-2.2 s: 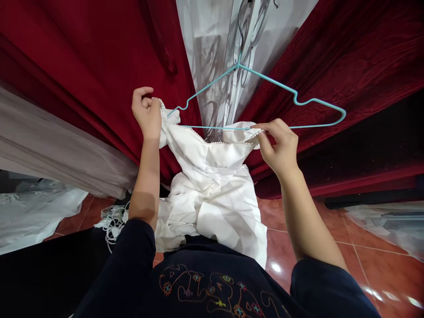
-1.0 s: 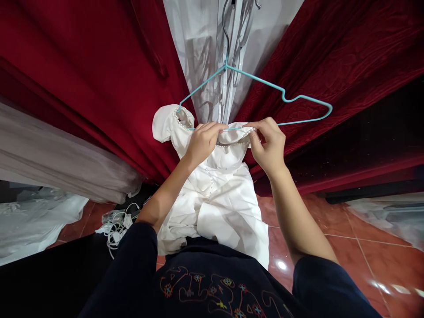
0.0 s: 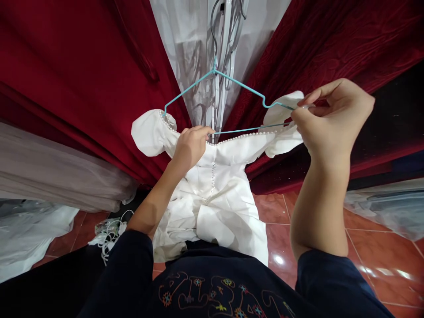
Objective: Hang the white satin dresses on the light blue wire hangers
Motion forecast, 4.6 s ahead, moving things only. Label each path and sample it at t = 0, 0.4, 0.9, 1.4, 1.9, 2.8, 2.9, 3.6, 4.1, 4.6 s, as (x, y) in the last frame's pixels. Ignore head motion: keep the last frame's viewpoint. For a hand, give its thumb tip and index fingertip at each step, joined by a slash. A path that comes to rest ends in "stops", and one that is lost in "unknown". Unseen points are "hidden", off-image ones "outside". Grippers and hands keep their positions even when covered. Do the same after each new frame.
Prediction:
left hand: (201, 137)/(215, 136) (199, 139)/(213, 138) (198, 135)/(207, 128) (163, 124)/(171, 119) (166, 150)/(171, 148) (190, 135)/(201, 132) (190, 134)/(202, 131) (185, 134)/(199, 131) (189, 135)/(203, 132) (196, 137)/(207, 134)
right hand: (298, 108)/(306, 102) (265, 81)/(270, 78) (221, 140)/(214, 136) (218, 133)/(217, 134) (217, 133)/(216, 135) (310, 93)/(306, 94) (316, 110)/(312, 106) (272, 133)/(273, 135) (271, 146)/(274, 146) (227, 131)/(225, 128)

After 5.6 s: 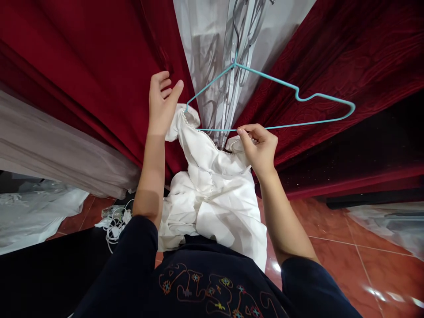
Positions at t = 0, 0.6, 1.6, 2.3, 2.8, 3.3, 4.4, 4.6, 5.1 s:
light blue wire hanger: (235, 65) (233, 65) (230, 65) (231, 64) (230, 65) (232, 67) (226, 62) (227, 63) (232, 62)
right hand: (238, 131)/(237, 133) (243, 142)/(247, 125) (304, 82)/(298, 77) (225, 134)/(220, 131) (225, 131)/(217, 131) (228, 133)/(219, 132) (304, 104)/(297, 101) (326, 118)/(323, 114) (249, 133)/(239, 129)

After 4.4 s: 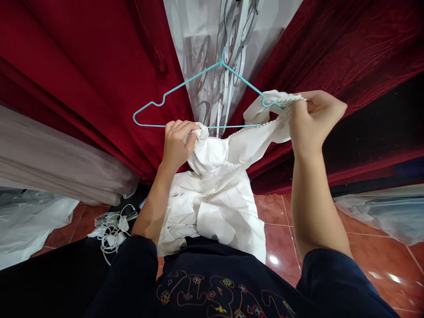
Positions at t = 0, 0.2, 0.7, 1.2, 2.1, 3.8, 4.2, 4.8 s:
light blue wire hanger: (221, 64) (222, 65) (227, 63) stops
left hand: (194, 133)/(199, 136) (194, 133)/(199, 135) (202, 137)/(206, 140) (141, 126)/(140, 143) (210, 132)/(223, 133) (202, 136)/(215, 135) (206, 135)/(218, 133) (145, 114)/(152, 109)
right hand: (294, 103)/(289, 100) (315, 116)/(312, 112) (246, 132)/(235, 129) (250, 131)/(242, 129) (282, 138)/(298, 123) unknown

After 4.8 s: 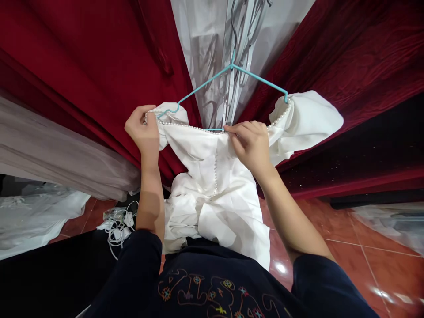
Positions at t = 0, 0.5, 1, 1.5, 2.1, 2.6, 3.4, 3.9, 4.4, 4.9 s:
left hand: (149, 115)/(156, 110) (197, 136)/(205, 138) (200, 132)/(206, 133) (203, 129)/(210, 131) (172, 144)/(174, 141) (170, 85)/(162, 92) (218, 134)/(231, 131) (212, 135)/(226, 133) (212, 136)/(227, 128) (165, 109)/(170, 109)
right hand: (231, 134)/(223, 131) (224, 139)/(216, 131) (267, 110)/(271, 98) (304, 139)/(296, 135) (249, 135)/(242, 133) (247, 137)/(241, 135) (307, 135)/(314, 131) (285, 79)/(304, 81) (234, 141)/(230, 132) (225, 132)/(232, 133)

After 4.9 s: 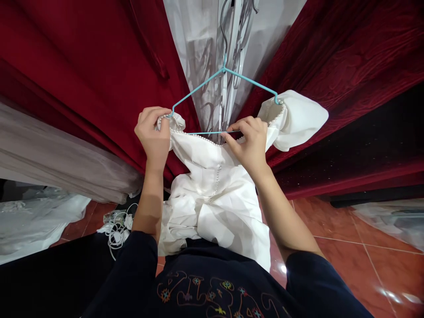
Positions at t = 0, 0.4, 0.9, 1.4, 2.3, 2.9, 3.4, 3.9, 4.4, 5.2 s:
left hand: (161, 112)/(167, 111) (159, 143)/(155, 138) (187, 132)/(197, 128) (189, 134)/(203, 132) (150, 140)/(143, 138) (178, 89)/(168, 87) (210, 128)/(218, 127) (204, 134)/(217, 135) stops
right hand: (221, 133)/(228, 134) (221, 128)/(229, 132) (241, 124)/(244, 117) (321, 102)/(317, 101) (252, 133)/(243, 132) (248, 135)/(238, 134) (251, 134)/(242, 133) (337, 113)/(366, 110) (303, 73)/(304, 79) (265, 117)/(279, 132)

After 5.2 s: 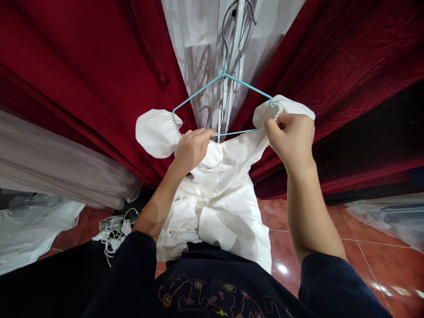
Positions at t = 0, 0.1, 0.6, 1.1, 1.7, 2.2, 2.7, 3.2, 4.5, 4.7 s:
white satin dress: (216, 189) (217, 188) (217, 190) (215, 189) (216, 191) (217, 196) (221, 196) (219, 192) (213, 195) (212, 195)
left hand: (204, 140)/(216, 139) (205, 140)/(217, 139) (205, 139)/(214, 137) (162, 118)/(164, 112) (156, 142)/(155, 135) (158, 148)/(161, 143) (199, 140)/(209, 133) (195, 141)/(206, 133) (173, 153)/(174, 146) (150, 137)/(149, 132)
right hand: (263, 120)/(277, 135) (259, 116)/(271, 133) (221, 142)/(218, 135) (216, 136)/(214, 136) (224, 136)/(221, 137) (220, 137)/(217, 138) (238, 139)/(230, 135) (268, 110)/(264, 103) (241, 134)/(235, 137) (243, 135)/(237, 137)

